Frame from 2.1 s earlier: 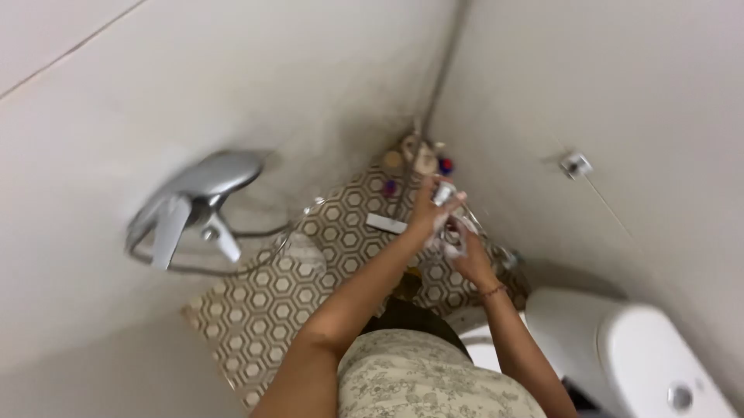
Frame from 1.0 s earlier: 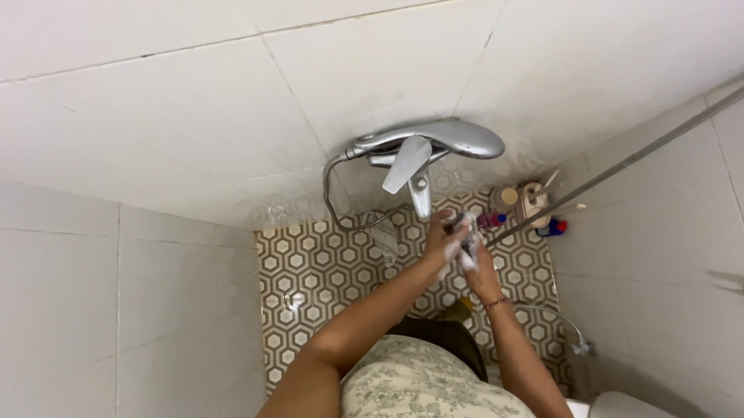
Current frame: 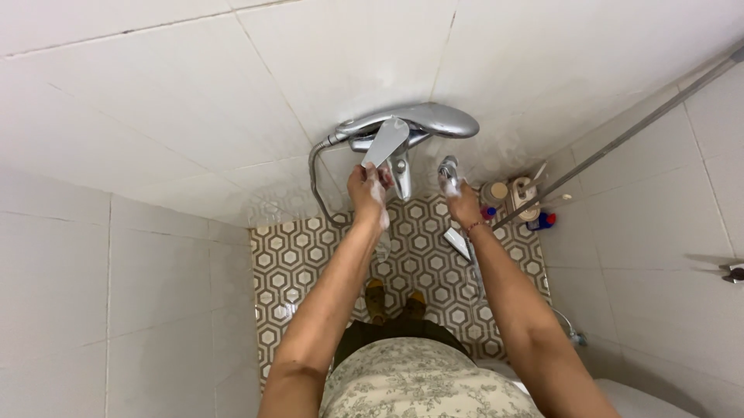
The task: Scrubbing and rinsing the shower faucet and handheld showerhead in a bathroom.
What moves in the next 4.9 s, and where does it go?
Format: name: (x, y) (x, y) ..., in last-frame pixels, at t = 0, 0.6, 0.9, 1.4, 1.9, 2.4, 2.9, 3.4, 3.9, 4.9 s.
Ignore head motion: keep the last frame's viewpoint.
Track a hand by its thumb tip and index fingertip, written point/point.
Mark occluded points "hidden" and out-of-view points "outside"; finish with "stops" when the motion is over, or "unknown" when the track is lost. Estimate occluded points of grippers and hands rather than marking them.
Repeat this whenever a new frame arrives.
chrome bidet sprayer: (449, 172) (460, 173) (469, 172) (489, 195) (470, 244) (486, 282) (516, 286) (533, 298) (544, 306) (543, 314)
chrome faucet lever: (386, 142) (391, 135) (405, 135) (431, 150) stops
left hand: (369, 161)/(376, 167) (378, 153)/(383, 160) (396, 156)/(401, 165) (398, 177)/(396, 180) (485, 231)/(487, 227) (507, 237)/(520, 259) (520, 252)/(518, 257) (523, 300)/(528, 305) (535, 310)/(532, 308) (526, 318)/(534, 309)
right hand: (445, 180)/(452, 184) (450, 174)/(459, 182) (461, 179)/(467, 181) (475, 200)/(479, 206) (454, 250)/(469, 246) (474, 296)/(475, 297) (502, 301)/(497, 302) (525, 307)/(522, 299) (523, 324)/(539, 313) (591, 299)/(583, 300)

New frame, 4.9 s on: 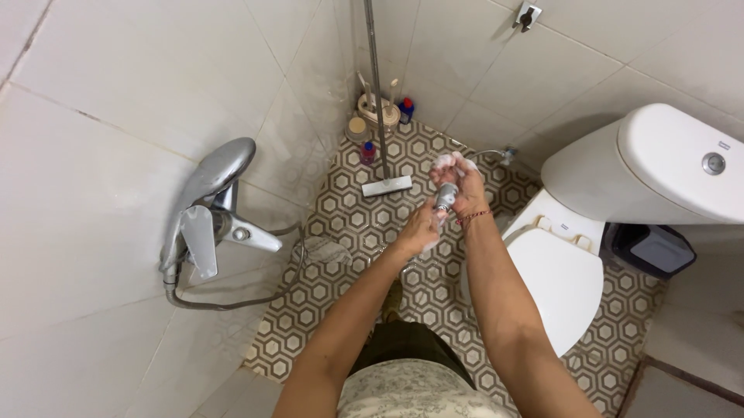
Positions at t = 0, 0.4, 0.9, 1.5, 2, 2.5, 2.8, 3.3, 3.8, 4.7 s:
chrome bidet sprayer: (445, 199) (445, 196) (438, 189) (450, 176) (448, 178) (449, 177) (452, 177) (453, 170) (446, 168) (407, 192)
left hand: (439, 215)/(438, 201) (441, 212)/(437, 194) (435, 208)/(438, 195) (442, 196)/(443, 183) (441, 195)/(438, 183) (438, 202)/(437, 179) (437, 204)/(440, 176) (440, 201)/(444, 176) (441, 185)/(432, 167) (399, 217)/(387, 193)
right hand: (456, 152)/(451, 161) (459, 149)/(458, 158) (447, 177)/(440, 176) (458, 127)/(450, 139) (451, 134)/(450, 143) (460, 140)/(459, 144) (469, 144)/(462, 157) (470, 173)/(461, 170) (432, 199)/(448, 173) (393, 222)/(395, 198)

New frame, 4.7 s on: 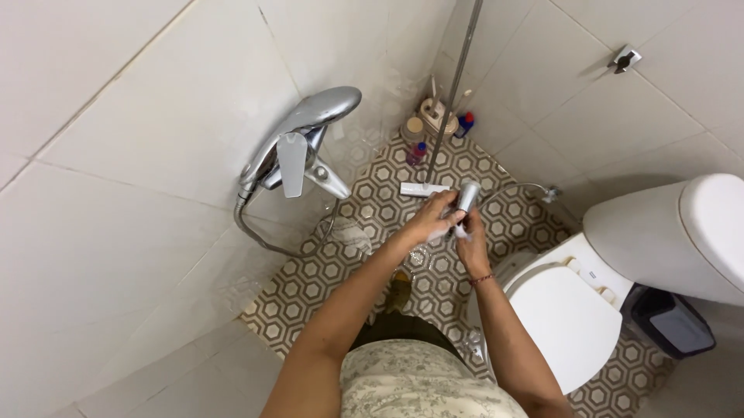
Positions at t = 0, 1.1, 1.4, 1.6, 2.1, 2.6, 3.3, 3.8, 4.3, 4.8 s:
chrome bidet sprayer: (466, 199) (700, 54) (689, 51) (672, 60) (666, 66) (645, 62) stops
chrome handheld showerhead: (308, 115) (308, 115) (308, 115) (308, 115) (308, 115) (308, 115) (308, 122) (304, 96) (292, 78) (463, 164)
left hand: (464, 215)/(455, 190) (482, 162)/(481, 146) (472, 152)/(470, 138) (471, 149)/(469, 135) (468, 150)/(467, 136) (412, 199)/(408, 189) (267, 219)/(246, 214) (268, 184)/(278, 187) (266, 180)/(277, 177) (291, 173)/(287, 179)
right hand: (456, 218)/(464, 197) (674, 63)/(687, 53) (668, 60)/(679, 49) (654, 68)/(666, 58) (644, 66)/(664, 59) (631, 84)/(656, 70) (375, 178)/(376, 166) (359, 194)/(358, 186) (303, 162)/(307, 144) (461, 210)/(451, 208)

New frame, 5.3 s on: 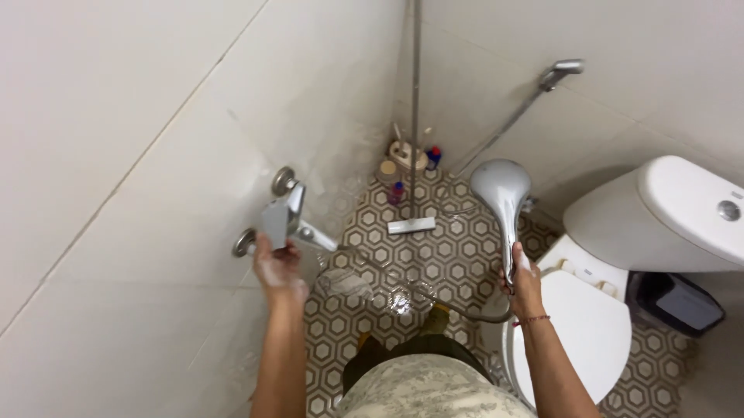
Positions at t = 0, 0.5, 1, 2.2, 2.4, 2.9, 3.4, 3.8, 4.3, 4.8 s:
chrome handheld showerhead: (503, 200) (557, 171) (575, 145) (557, 133) (545, 130) (533, 96) (547, 94) (593, 117) (617, 80) (639, 55)
chrome faucet lever: (274, 224) (300, 212) stops
left hand: (260, 233)/(273, 233) (413, 201)/(419, 201) (519, 149)/(528, 153) (545, 149)/(552, 167) (534, 146)/(541, 161) (524, 111)/(538, 121) (538, 102)/(554, 114) (568, 166)/(559, 156) (489, 199)/(488, 192) (441, 221)/(439, 217)
right hand: (518, 244)/(503, 259) (573, 224)/(541, 233) (597, 201)/(560, 211) (543, 129)/(529, 133) (542, 126)/(530, 125) (535, 100)/(539, 74) (552, 166)/(574, 149) (572, 157)/(572, 156) (599, 119)/(601, 130) (613, 102)/(614, 109)

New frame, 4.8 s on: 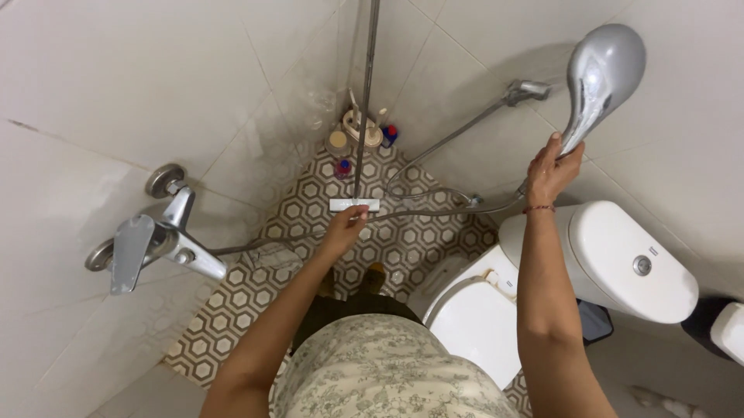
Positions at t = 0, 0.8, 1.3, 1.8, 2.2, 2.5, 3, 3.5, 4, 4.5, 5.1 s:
chrome handheld showerhead: (600, 84) (564, 92) (518, 102) (496, 114) (500, 112) (489, 131) (480, 134) (483, 131) (511, 150) (559, 161) (563, 158)
left hand: (367, 215)/(368, 209) (358, 217)/(360, 213) (349, 219)/(350, 212) (346, 219)/(349, 213) (346, 219)/(349, 215) (347, 217)/(352, 213) (348, 217)/(353, 212) (352, 219)/(357, 215) stops
right hand: (558, 132)/(558, 139) (535, 139)/(542, 142) (502, 145)/(508, 153) (485, 154)/(491, 161) (483, 152)/(487, 157) (476, 167)/(482, 172) (472, 170)/(479, 177) (473, 171)/(480, 175) (496, 186)/(504, 193) (538, 196)/(543, 202) (542, 193)/(548, 200)

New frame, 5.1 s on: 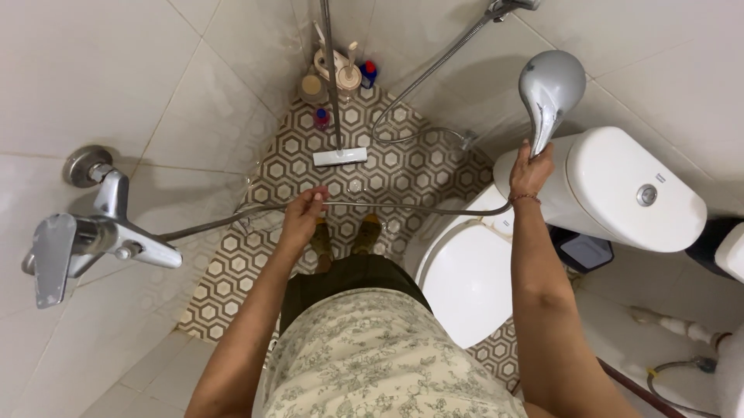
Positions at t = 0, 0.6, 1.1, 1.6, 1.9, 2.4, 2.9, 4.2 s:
chrome handheld showerhead: (550, 95) (555, 93) (552, 95) (528, 106) (529, 93) (520, 100) (484, 127) (435, 179)
left hand: (319, 193)/(327, 189) (336, 187)/(343, 183) (361, 179)/(368, 177) (368, 181)/(374, 178) (370, 185)/(374, 181) (370, 183)/(375, 180) (357, 183)/(365, 179) (337, 195)/(346, 197)
right hand: (527, 139)/(534, 146) (534, 138)/(539, 146) (533, 143)/(540, 147) (521, 147)/(531, 154) (519, 136)/(528, 147) (509, 141)/(516, 147) (478, 162)/(488, 169) (413, 208)/(426, 208)

